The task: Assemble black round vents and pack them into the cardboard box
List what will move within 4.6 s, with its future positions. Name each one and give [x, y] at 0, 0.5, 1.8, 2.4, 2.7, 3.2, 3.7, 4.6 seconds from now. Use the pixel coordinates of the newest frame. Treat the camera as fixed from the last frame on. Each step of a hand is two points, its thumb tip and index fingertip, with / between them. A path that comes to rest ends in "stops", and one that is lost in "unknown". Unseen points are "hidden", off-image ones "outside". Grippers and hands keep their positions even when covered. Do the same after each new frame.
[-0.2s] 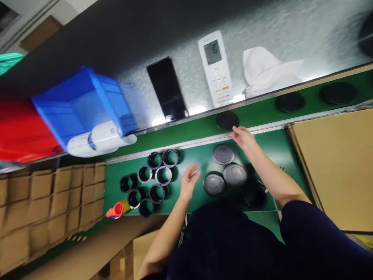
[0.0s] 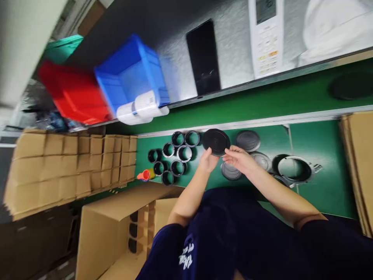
black round vent: [216, 142] [213, 182] [293, 164] [289, 150] [297, 152] stops
black round vent: hidden hidden [337, 90] [337, 90] [322, 90] [219, 151] [214, 188] [268, 185]
left hand: [210, 146]/[212, 138] [197, 164]/[216, 160] [230, 167]/[241, 170] [218, 159]/[223, 158] [221, 154]/[224, 153] [203, 142]/[215, 136] [194, 168]/[219, 162] [222, 175]/[231, 179]
right hand: [225, 150]/[228, 154] [221, 177]/[213, 170] [271, 166]/[298, 152] [295, 125]/[305, 118] [331, 81]/[331, 87] [230, 155]/[230, 158] [229, 183]/[217, 173] [256, 184]/[280, 176]

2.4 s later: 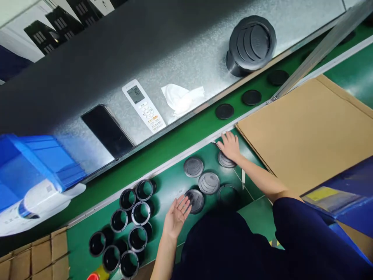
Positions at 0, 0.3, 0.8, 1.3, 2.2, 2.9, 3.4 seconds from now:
black round vent: [195, 201] [195, 201] [195, 201] [195, 201] [195, 201] [210, 198] outside
black round vent: [224, 111] [220, 113] [165, 197] [166, 253] [227, 200] [231, 220] outside
left hand: [178, 198]/[183, 193] [179, 191]/[182, 188] [147, 195]/[160, 180] [139, 236]/[168, 209] [185, 215]/[197, 212] [218, 211]/[206, 187] outside
right hand: [219, 140]/[222, 132] [221, 107]/[223, 110] [175, 195]/[181, 195] [173, 233]/[167, 224] [220, 201]/[230, 183] [209, 214]/[205, 193] outside

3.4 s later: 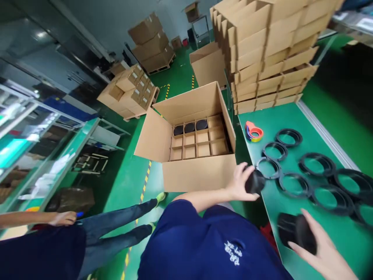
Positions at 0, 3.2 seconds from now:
black round vent: [255, 182] [177, 142]
black round vent: [297, 233] [214, 121]
left hand: [257, 198]/[253, 167] [223, 188]/[222, 167]
right hand: [272, 226]/[280, 192] [261, 223]/[272, 201]

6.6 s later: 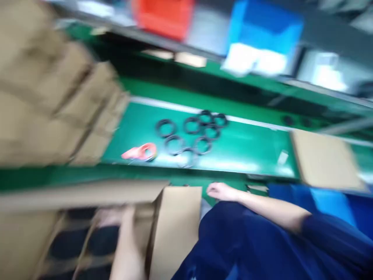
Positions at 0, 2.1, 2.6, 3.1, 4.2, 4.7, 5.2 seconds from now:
bunch of black rings: hidden [339, 223] [322, 188] [299, 143] [246, 132] stops
black round vent: hidden hidden hidden [278, 115] [278, 115] [270, 108] [270, 127]
right hand: [209, 197]/[209, 198] [329, 212]/[334, 220] unknown

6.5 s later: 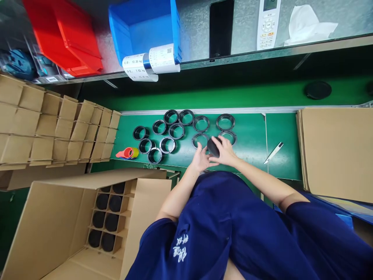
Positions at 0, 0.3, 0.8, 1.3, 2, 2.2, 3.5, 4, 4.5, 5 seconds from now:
black round vent: [214, 147] [225, 141] [227, 146] stops
black round vent: hidden [314, 87] [314, 87] [302, 86] [210, 135] [210, 140] [223, 121] [233, 123] stops
left hand: [198, 142]/[213, 146] [196, 146]/[206, 150] [200, 145]/[205, 146] [211, 135]/[213, 135] [191, 126]/[207, 122] [191, 130]/[207, 126] [196, 136]/[206, 138] [232, 132]/[230, 124] [226, 134]/[228, 128] [201, 111]/[198, 107]
right hand: [210, 158]/[212, 137] [218, 149]/[226, 133] [230, 127]/[230, 119] [300, 75]/[299, 85] [220, 129]/[212, 127] [215, 134]/[208, 135] [214, 127]/[218, 111] [279, 79]/[276, 80] [340, 67]/[335, 75] [216, 125]/[208, 127]

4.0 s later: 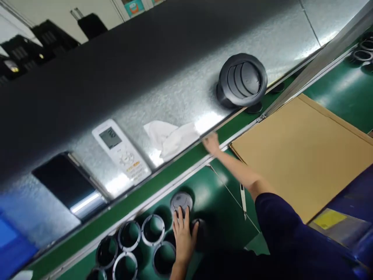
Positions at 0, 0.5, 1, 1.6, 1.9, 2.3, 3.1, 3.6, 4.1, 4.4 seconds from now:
black round vent: hidden hidden outside outside outside outside [165, 264] outside stops
black smartphone: [70, 187] [70, 187] [70, 187] [70, 187] [70, 187] [70, 187] [70, 187] [70, 187] [71, 183] [41, 195]
left hand: [197, 224]/[190, 211] [194, 224]/[192, 211] outside/[124, 270] outside outside outside outside outside outside outside
right hand: [200, 142]/[199, 139] [233, 109]/[235, 115] outside outside outside outside outside/[158, 255] outside/[143, 268] [70, 207]/[99, 179] [52, 220]/[62, 191]

